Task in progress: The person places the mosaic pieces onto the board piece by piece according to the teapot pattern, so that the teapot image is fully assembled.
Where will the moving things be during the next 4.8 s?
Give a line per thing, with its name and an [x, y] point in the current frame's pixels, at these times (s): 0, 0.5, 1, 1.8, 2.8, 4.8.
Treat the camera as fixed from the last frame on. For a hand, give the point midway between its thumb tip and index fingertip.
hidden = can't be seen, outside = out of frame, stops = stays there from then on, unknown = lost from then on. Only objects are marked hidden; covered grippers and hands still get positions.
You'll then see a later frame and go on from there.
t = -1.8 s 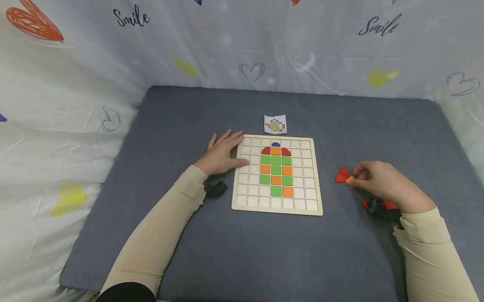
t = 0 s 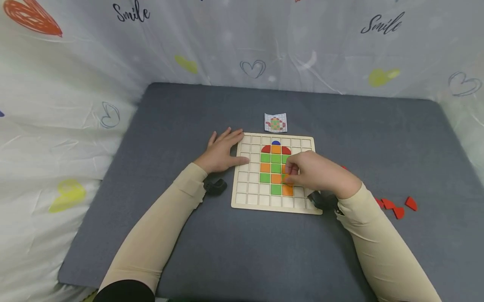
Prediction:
orange square tile: [285, 179] [264, 185] [264, 189] stops
right hand: [286, 180] [264, 185] [263, 189] [286, 179] [342, 173] unknown

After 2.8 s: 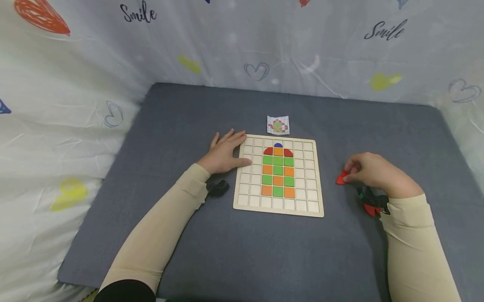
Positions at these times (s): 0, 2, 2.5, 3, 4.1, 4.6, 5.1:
red quarter-circle tile: [345, 174] hidden [299, 163] stops
red quarter-circle tile: [340, 180] hidden hidden hidden [327, 172] [312, 169] [309, 173]

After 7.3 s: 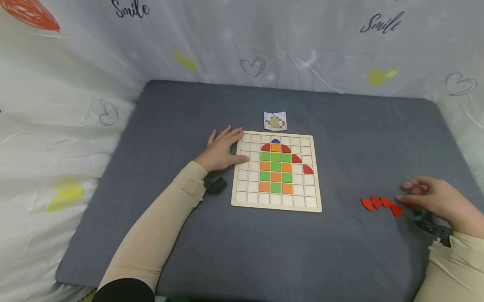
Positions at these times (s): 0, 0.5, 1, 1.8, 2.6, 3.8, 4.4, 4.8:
red quarter-circle tile: hidden [406, 195] [377, 182] [317, 176] [307, 179] stops
red quarter-circle tile: [367, 204] [367, 204] [367, 204] [367, 204] [367, 204] [367, 204] [366, 202] [356, 198]
right hand: [403, 193] [402, 199] [371, 185] [317, 181] [305, 188] [344, 190] [364, 204] [354, 202]

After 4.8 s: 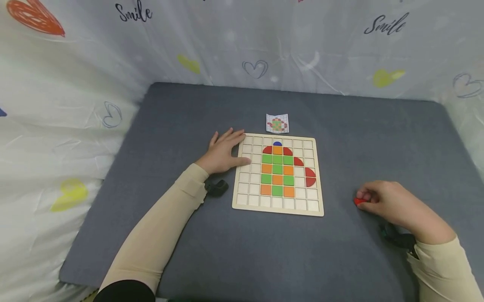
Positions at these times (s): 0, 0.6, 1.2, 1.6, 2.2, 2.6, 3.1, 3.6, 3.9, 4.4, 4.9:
red quarter-circle tile: [358, 201] [324, 189] [302, 192] stops
red quarter-circle tile: [380, 206] [380, 206] [380, 206] [380, 206] [380, 206] [380, 206] [380, 206] [380, 206] [377, 203] [359, 193] [322, 172]
right hand: [357, 206] [320, 193] [298, 193] [297, 192] [297, 194] [322, 187] [370, 193] [378, 207] [370, 204] [354, 197] [318, 178]

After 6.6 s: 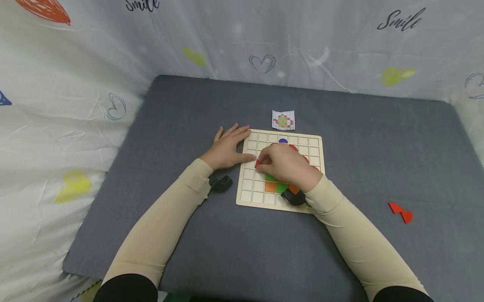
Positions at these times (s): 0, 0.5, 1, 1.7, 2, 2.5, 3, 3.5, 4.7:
red quarter-circle tile: [396, 207] [396, 207] [396, 207] [396, 207] [397, 207] [397, 207] [382, 199] [346, 178] [252, 165]
right hand: [257, 168] [257, 167] [284, 173] [346, 185] [366, 196] [391, 206] [376, 201] [341, 182] [249, 163]

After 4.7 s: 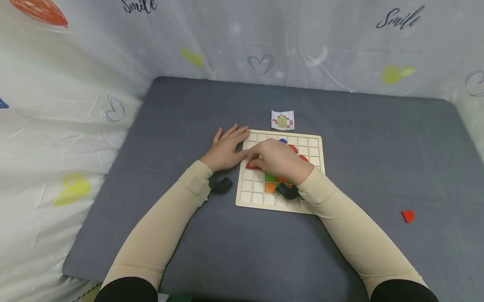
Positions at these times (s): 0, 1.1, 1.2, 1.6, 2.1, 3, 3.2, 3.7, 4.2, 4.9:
red quarter-circle tile: [408, 216] [408, 216] [408, 216] [408, 216] [408, 216] [408, 216] [408, 216] [408, 212] [362, 190] [341, 180]
right hand: [247, 164] [246, 164] [245, 164] [254, 163] [296, 172] [386, 200] [397, 208] [405, 211] [361, 195] [335, 185]

